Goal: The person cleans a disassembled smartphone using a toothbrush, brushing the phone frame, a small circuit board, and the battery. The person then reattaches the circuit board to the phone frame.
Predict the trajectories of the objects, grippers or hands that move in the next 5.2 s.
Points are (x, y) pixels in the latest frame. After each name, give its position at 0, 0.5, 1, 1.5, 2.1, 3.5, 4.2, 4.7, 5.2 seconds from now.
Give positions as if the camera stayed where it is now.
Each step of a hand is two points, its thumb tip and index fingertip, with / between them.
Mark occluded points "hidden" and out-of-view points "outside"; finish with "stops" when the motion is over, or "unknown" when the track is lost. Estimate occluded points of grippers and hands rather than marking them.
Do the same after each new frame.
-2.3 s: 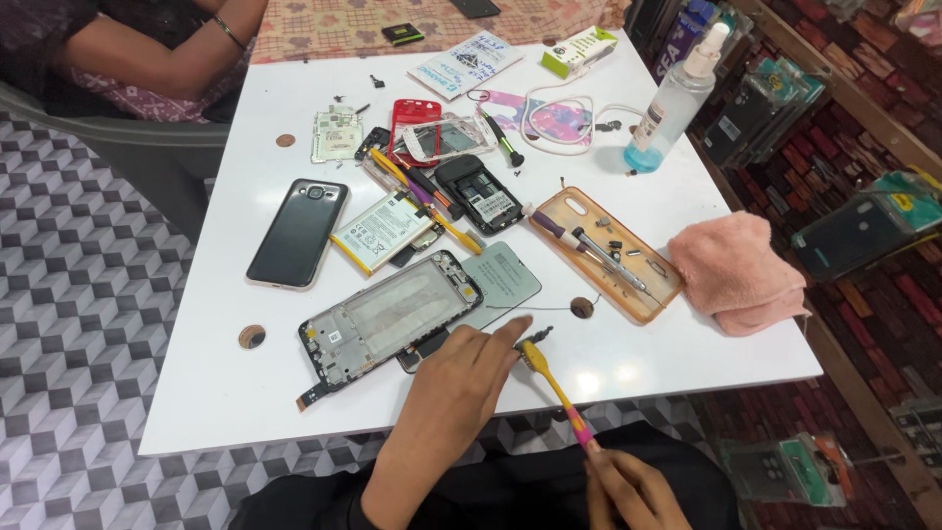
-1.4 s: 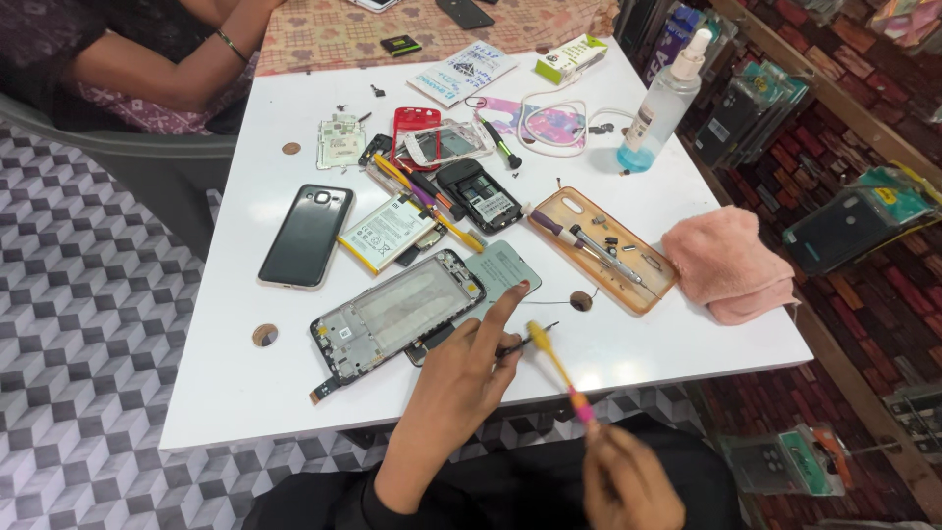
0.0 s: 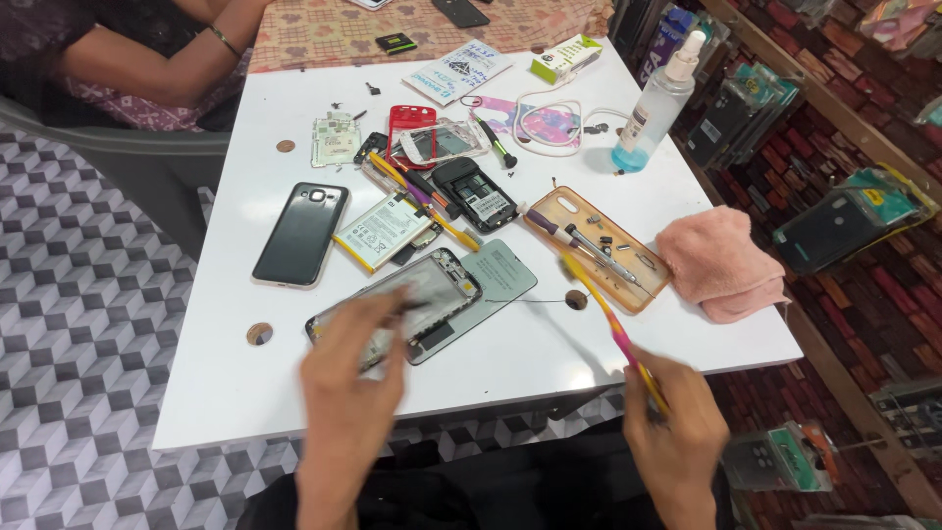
yellow and pink toothbrush: (615, 328) (590, 268) (570, 255) (565, 283) (561, 290) stops
gray phone frame with ribbon cable: (395, 309) (403, 308) (458, 327) (469, 333) (468, 328) (475, 325) (454, 304) (421, 278) (402, 270)
silver-backed phone display panel: (477, 294) (477, 294) (477, 294) (477, 294) (477, 294) (477, 294) (500, 303) (482, 311) (476, 318)
black phone speaker module: (403, 306) (354, 307) (432, 321) (482, 327) (529, 372) (687, 325) stops
thin black antenna wire: (540, 300) (540, 300) (540, 300) (540, 300) (540, 300) (540, 300) hidden hidden (573, 359)
left hand: (398, 331)/(401, 290) (344, 319)/(344, 303) (424, 330)/(425, 314) (469, 339)/(471, 322) (510, 376)/(517, 361) (458, 426)/(464, 368) (426, 365)/(423, 353) (396, 349)/(393, 334) (385, 343)/(379, 328)
right hand: (630, 368)/(638, 350) (622, 340)/(594, 294) (608, 318)/(592, 268) (612, 321)/(592, 283) (549, 391)/(545, 347) (535, 410)/(527, 363) (536, 352)/(530, 314) (519, 363)/(519, 322) (534, 432)/(523, 373)

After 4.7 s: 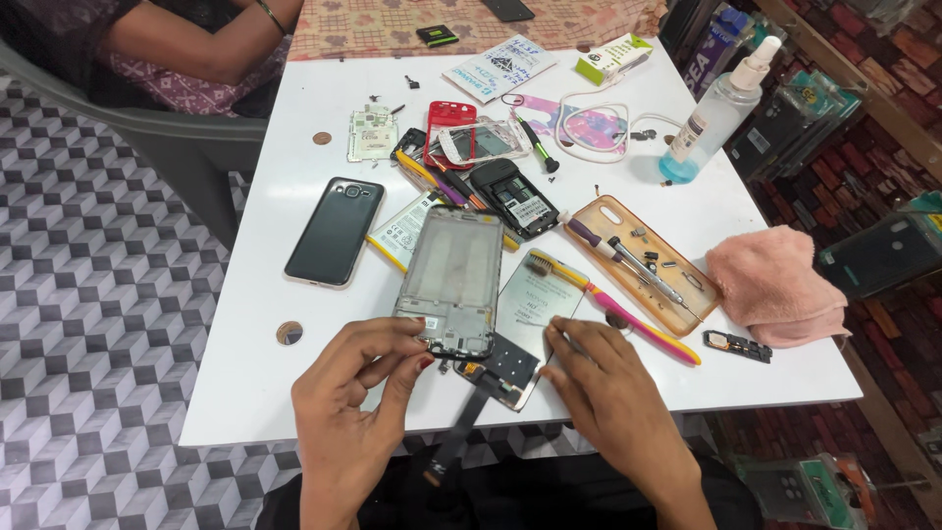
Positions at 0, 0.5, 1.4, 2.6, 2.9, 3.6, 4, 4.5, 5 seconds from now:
gray phone frame with ribbon cable: (450, 281) (431, 271) (404, 261) (396, 255) (401, 257) (456, 279) (492, 291) (493, 284) (472, 269)
silver-backed phone display panel: (525, 327) (517, 333) (517, 333) (517, 333) (517, 333) (522, 339) (506, 372) (517, 348) (517, 348)
small dark circuit board: (446, 364) (446, 364) (446, 364) (440, 342) (512, 320) (678, 272) stops
left hand: (423, 355)/(420, 340) (411, 348)/(405, 332) (389, 341)/(378, 329) (387, 344)/(377, 331) (389, 346)/(380, 333) (446, 364)/(444, 346) (465, 373)/(464, 359) (474, 365)/(473, 353) (456, 355)/(442, 345)
right hand: (548, 373)/(550, 331) (560, 446)/(550, 384) (579, 415)/(583, 410) (441, 367)/(434, 351) (510, 324)/(491, 303) (536, 458)/(513, 389) (536, 460)/(525, 423) (592, 339)/(576, 317) (556, 437)/(542, 350)

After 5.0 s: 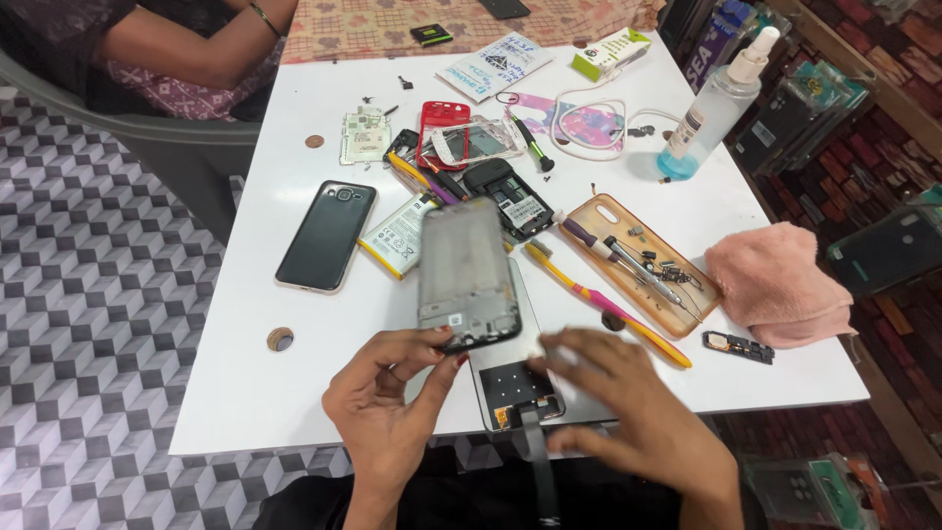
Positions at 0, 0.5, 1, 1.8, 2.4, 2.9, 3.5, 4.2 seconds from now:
gray phone frame with ribbon cable: (467, 274) (482, 312) (504, 318) (511, 301) (504, 303) (502, 343) (470, 333) (476, 319)
left hand: (451, 361)/(436, 351) (471, 367)/(443, 347) (505, 378)/(487, 361) (528, 413)/(512, 428) (524, 427)/(507, 434) (491, 417)/(469, 419) (406, 361)/(350, 292) (438, 337)/(404, 284)
right hand: (553, 444)/(538, 355) (582, 442)/(531, 431) (535, 454)/(513, 437) (554, 407)/(550, 401) (554, 395)/(551, 371) (569, 373)/(567, 336) (551, 395)/(547, 352) (539, 422)/(582, 321)

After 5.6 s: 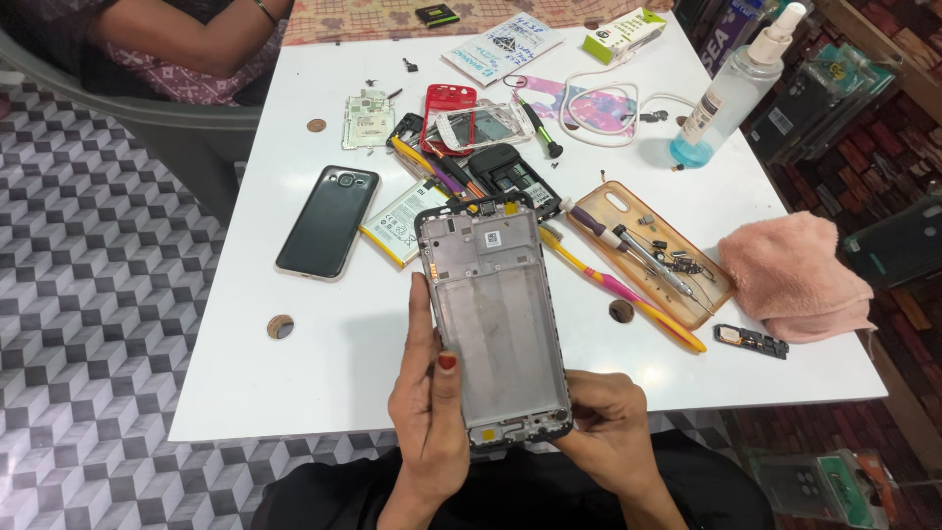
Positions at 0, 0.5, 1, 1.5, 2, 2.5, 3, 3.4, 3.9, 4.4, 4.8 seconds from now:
gray phone frame with ribbon cable: (493, 319) (493, 317) (505, 320) (501, 324) (490, 334) (473, 330) (490, 334) (492, 329) (497, 332) (498, 325) (507, 323)
left hand: (445, 353)/(417, 284) (451, 346)/(420, 280) (472, 347)/(434, 282) (481, 339)/(434, 271) (462, 335)/(431, 271) (496, 378)/(467, 324) (482, 456)/(503, 389) (495, 399)/(491, 390) (529, 436)/(508, 385) (500, 427)/(513, 384) (521, 422)/(499, 381)
right hand: (533, 417)/(528, 392) (563, 416)/(570, 343) (536, 414)/(540, 386) (573, 418)/(581, 405) (553, 431)/(585, 354) (528, 419)/(552, 343) (550, 410)/(546, 351) (549, 409)/(550, 345) (549, 392)/(559, 332) (547, 415)/(544, 372) (565, 397)/(571, 348)

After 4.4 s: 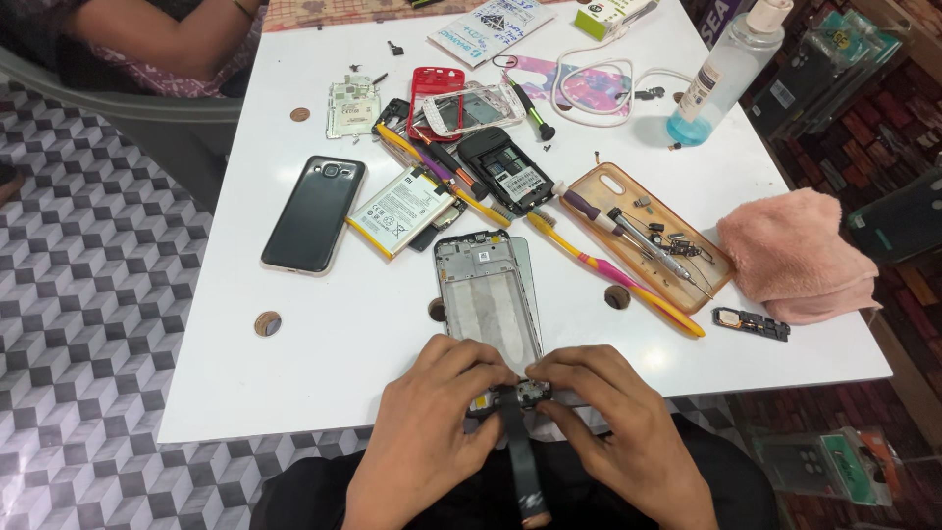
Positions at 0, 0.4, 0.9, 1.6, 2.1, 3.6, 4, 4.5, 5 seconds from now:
gray phone frame with ribbon cable: (490, 321) (499, 319) (496, 326) (504, 329) (497, 321) (501, 324) (504, 322) (497, 325) (505, 335)
left hand: (494, 426)/(506, 382) (514, 422)/(491, 379) (476, 435)/(494, 389) (479, 429)/(499, 395) (501, 424)/(505, 379) (492, 436)/(509, 384) (497, 426)/(511, 383) (501, 431)/(492, 371) (490, 445)/(501, 392)
right hand: (542, 413)/(538, 369) (560, 394)/(565, 343) (523, 403)/(547, 325) (543, 402)/(554, 322) (546, 419)/(541, 353) (538, 431)/(534, 382) (552, 419)/(558, 386) (550, 405)/(560, 386) (557, 416)/(549, 356)

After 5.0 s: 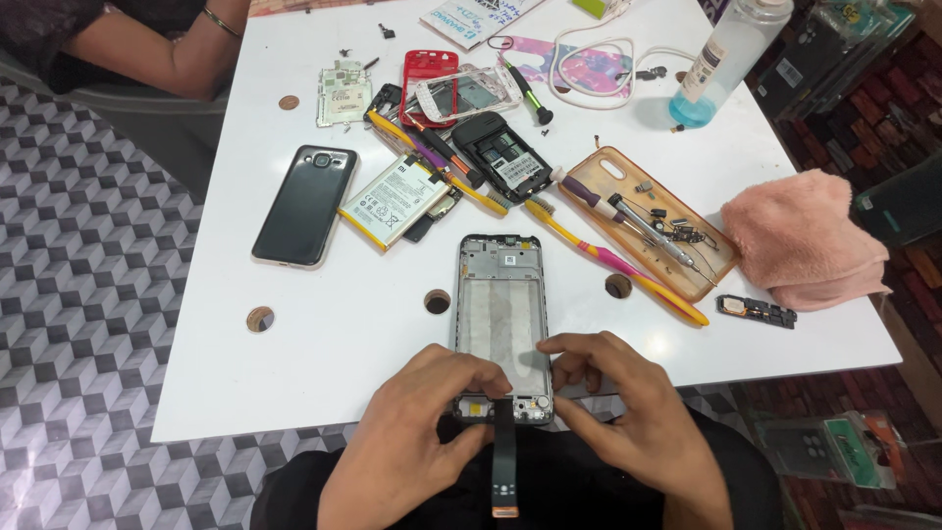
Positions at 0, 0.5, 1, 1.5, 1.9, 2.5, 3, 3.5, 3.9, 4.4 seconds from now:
left hand: (487, 437)/(498, 384) (493, 440)/(501, 392) (493, 406)/(488, 385) (495, 431)/(490, 389) (477, 436)/(489, 398) (476, 439)/(492, 407) (493, 424)/(488, 401) (492, 434)/(495, 406) (499, 418)/(497, 399) (497, 434)/(496, 379)
right hand: (555, 408)/(547, 348) (534, 439)/(528, 375) (533, 431)/(531, 382) (527, 423)/(544, 364) (517, 404)/(543, 333) (560, 405)/(535, 355) (535, 437)/(530, 393) (532, 436)/(531, 393) (536, 405)/(535, 381) (533, 409)/(530, 391)

